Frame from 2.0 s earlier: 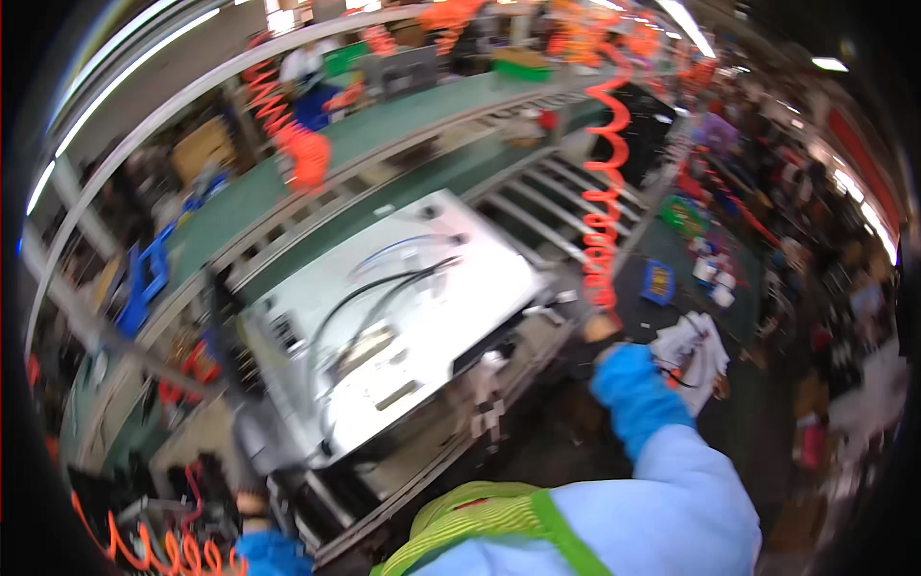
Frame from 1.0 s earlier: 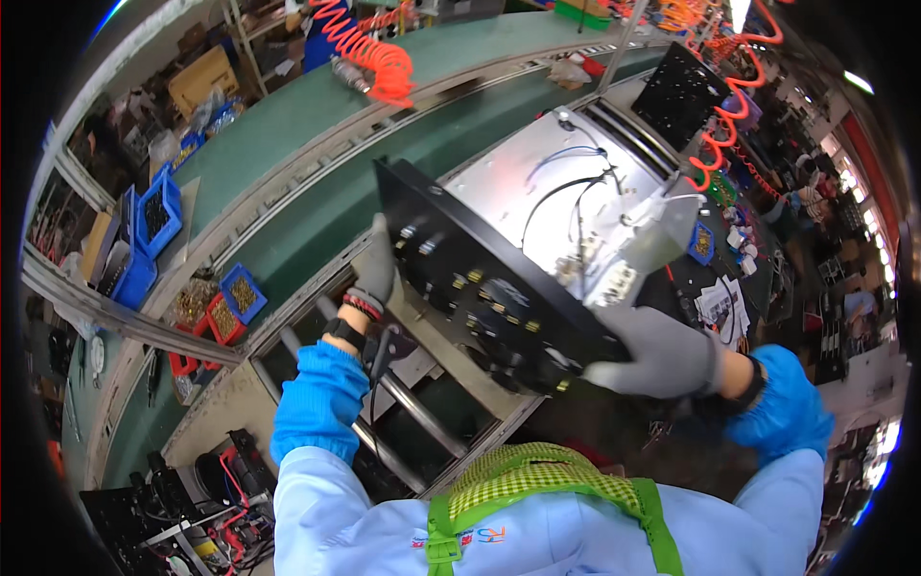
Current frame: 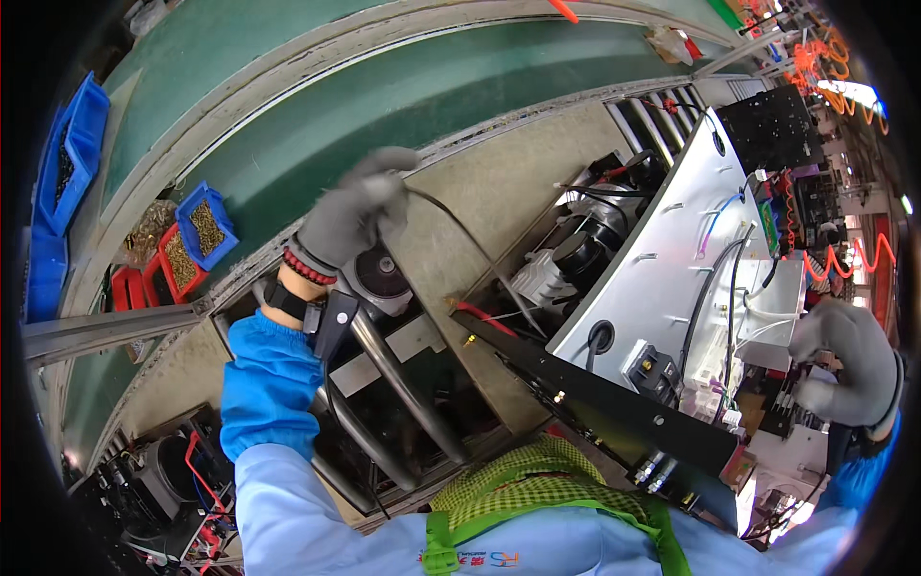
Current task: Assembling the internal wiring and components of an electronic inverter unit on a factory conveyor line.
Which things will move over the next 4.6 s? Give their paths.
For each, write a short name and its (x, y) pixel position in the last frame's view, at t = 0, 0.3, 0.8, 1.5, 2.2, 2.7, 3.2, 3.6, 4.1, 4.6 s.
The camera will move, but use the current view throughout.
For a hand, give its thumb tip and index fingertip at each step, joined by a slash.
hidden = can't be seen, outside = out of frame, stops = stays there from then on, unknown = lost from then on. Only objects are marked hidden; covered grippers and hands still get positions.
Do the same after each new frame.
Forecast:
metal inverter chassis with black end panel: (655, 310) (672, 265) stops
red, yellow and green wire cable with white connector: (460, 230) (492, 190) hidden hidden (527, 184) (630, 269) (579, 260) (557, 310) (583, 346) (582, 346)
left hand: (400, 219)/(429, 188) (400, 105)/(442, 90) (496, 243)/(480, 196) (534, 246)/(545, 230) (472, 173)/(517, 137) (633, 281)/(629, 254) (567, 269)/(587, 255) (558, 328)/(580, 317) (572, 338)/(587, 331) (568, 344)/(586, 327)
right hand: (799, 403)/(811, 361) (762, 340)/(765, 292) (693, 386)/(688, 344) (686, 389)/(684, 334) (660, 247)/(614, 170) (646, 295)/(643, 245) (631, 307)/(616, 231) (637, 360)/(641, 328) (631, 352)/(639, 327) (631, 348)/(629, 315)

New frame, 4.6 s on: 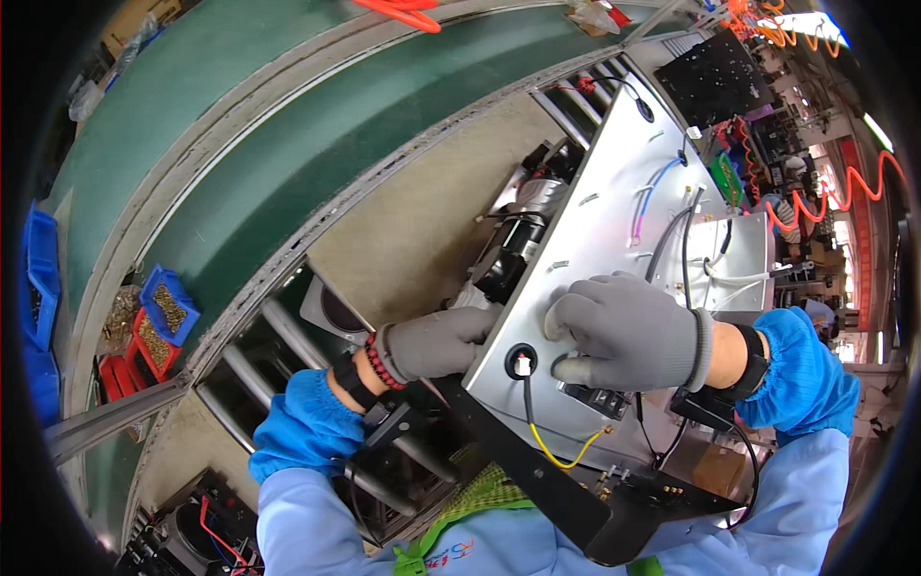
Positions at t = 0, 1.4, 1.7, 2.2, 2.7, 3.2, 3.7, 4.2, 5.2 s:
red, yellow and green wire cable with white connector: (522, 363) (534, 349) (531, 360) (547, 347) (552, 346) (557, 345) (560, 342) (559, 341) (533, 362)
thin black cable: hidden hidden hidden hidden hidden hidden (480, 314) (453, 323) (350, 306)
left hand: (505, 365)/(526, 341) (491, 348)/(509, 327) (459, 303)/(463, 283) (476, 335)/(484, 324) (461, 323)/(461, 315) (500, 387)/(518, 378) (463, 336)/(447, 352) (425, 356)/(437, 348) (211, 262)/(222, 239)
right hand: (562, 365)/(553, 331) (547, 360)/(539, 341) (579, 380)/(573, 360) (573, 364)/(582, 349) (576, 364)/(583, 350) (579, 366)/(586, 350) (580, 367)/(589, 349) (582, 361)/(589, 347) (380, 350)/(387, 254)

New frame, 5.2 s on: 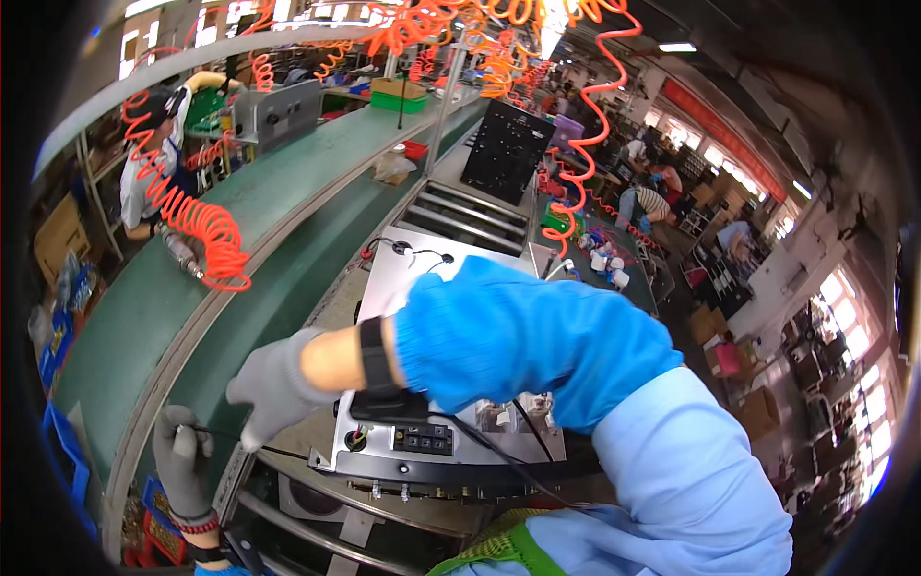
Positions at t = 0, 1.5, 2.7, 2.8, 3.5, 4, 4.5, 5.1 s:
red, yellow and green wire cable with white connector: (355, 438) (370, 447) (366, 442) (366, 441) (379, 444) (374, 439) (359, 430) (359, 430)
thin black cable: (266, 448) hidden hidden (329, 435) stops
long black cable with white plug: hidden hidden hidden hidden hidden (212, 444) (270, 342) (226, 405)
left hand: (189, 429)/(191, 419) (370, 450)/(379, 438) (365, 448)/(378, 435) (337, 425)/(347, 414) (362, 360)/(364, 346) (152, 527)/(136, 485) (182, 415)/(187, 392) (107, 382)/(114, 349)
right hand: (261, 441)/(262, 408) (389, 449)/(380, 435) (382, 450)/(361, 434) (393, 444)/(368, 436) (403, 446)/(378, 441) (393, 442)/(379, 437) (372, 437)/(346, 419) (246, 427)/(260, 414)

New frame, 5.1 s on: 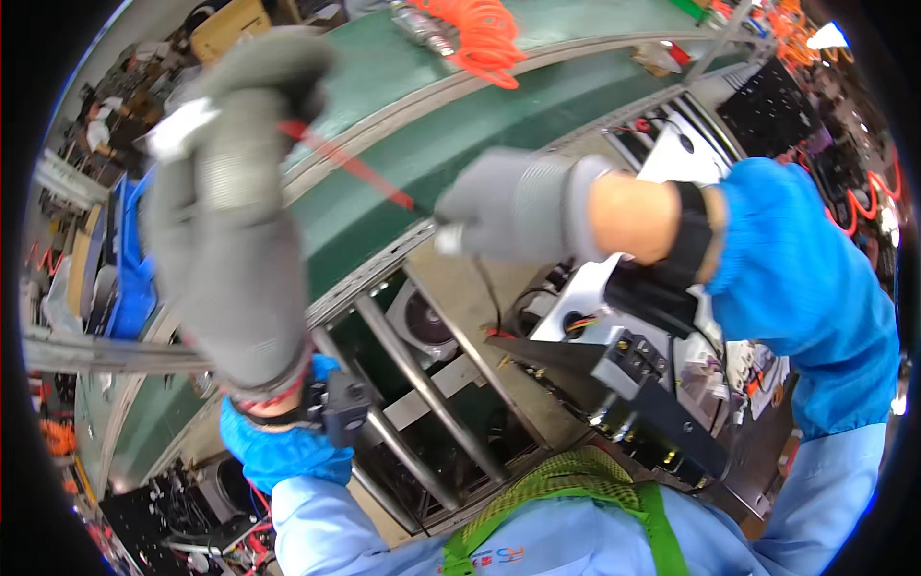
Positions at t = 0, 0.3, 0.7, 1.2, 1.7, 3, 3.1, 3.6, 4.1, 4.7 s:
red, yellow and green wire cable with white connector: (580, 324) (580, 324) (579, 334) (587, 327) (585, 322) (591, 311) (591, 311) (591, 311) (599, 301) (656, 280)
long black cable with white plug: (417, 209) (474, 310) (425, 294) (443, 289) (447, 294) (570, 310) (587, 300) (545, 218) stops
left hand: (243, 113)/(287, 67) (423, 208)/(421, 175) (542, 335)/(555, 325) (557, 334)/(563, 336) (561, 332)/(575, 331) (545, 328)/(558, 307) (530, 325)/(542, 298) (519, 334)/(535, 318) (556, 343)/(568, 335) (535, 331)/(542, 327)
right hand: (448, 250)/(470, 239) (557, 281)/(553, 248) (598, 348)/(592, 325) (602, 341)/(601, 325) (600, 326)/(593, 316) (608, 327)/(583, 310) (638, 322)/(624, 304) (768, 62)/(753, 34) (611, 332)/(631, 300) (703, 266)/(727, 245)

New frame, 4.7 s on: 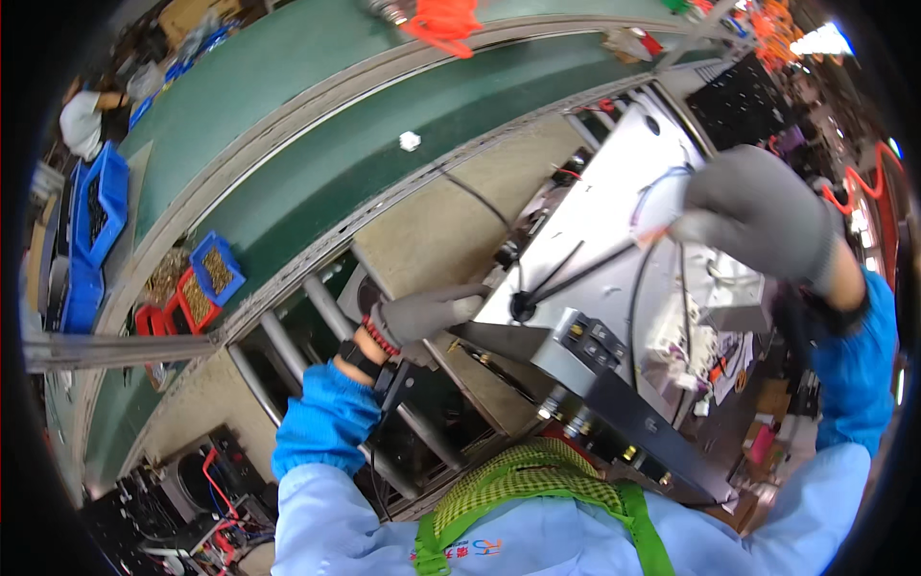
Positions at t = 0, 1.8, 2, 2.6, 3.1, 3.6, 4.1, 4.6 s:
metal inverter chassis with black end panel: (619, 295) (598, 225) (599, 251) (584, 271) stops
pneumatic screwdriver with orange coiled hose: hidden (717, 346) (717, 346) (705, 327) (706, 330) (690, 388) (621, 514) (587, 540)
left hand: (482, 313)/(491, 309) (562, 343)/(558, 331) (530, 357)/(527, 343) (495, 457)/(470, 447) (527, 521)/(510, 524) (456, 562)/(450, 561) (454, 552)/(445, 554) (447, 562)/(443, 562)
right hand: (666, 245)/(693, 225) (688, 206)/(676, 209) (684, 235)/(676, 230) (703, 351)/(695, 343) (706, 331)/(696, 327) (712, 393)/(694, 379) (661, 513)/(635, 494) (625, 533)/(607, 516)

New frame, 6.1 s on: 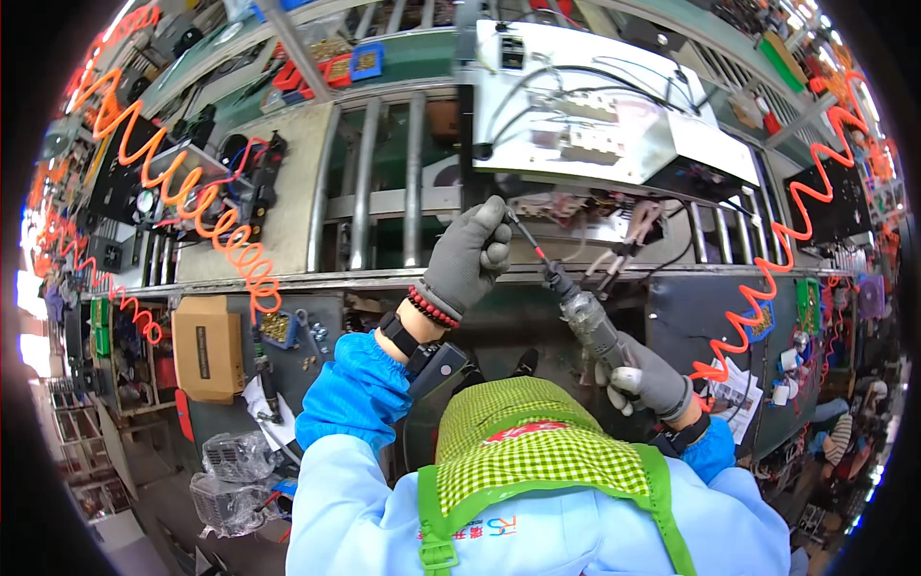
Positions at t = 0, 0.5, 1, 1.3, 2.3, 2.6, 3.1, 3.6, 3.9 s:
pneumatic screwdriver with orange coiled hose: (593, 328) (628, 338) (592, 329) (590, 346) (591, 324) (595, 302) (592, 297) (584, 289) (579, 287)
left hand: (490, 203)/(504, 215) (575, 218)/(578, 233) (562, 215)/(569, 226) (548, 202)/(556, 222) (546, 197)/(539, 214) (548, 198)/(546, 191) (523, 204)/(531, 181) (549, 182)/(544, 189) (545, 185)/(542, 191)
right hand: (611, 381)/(591, 353) (630, 379)/(628, 344) (596, 370)/(586, 347) (589, 388)/(587, 359) (591, 358)/(579, 351) (594, 338)/(582, 324) (589, 333)/(579, 320) (573, 322)/(593, 298) (567, 322)/(588, 297)

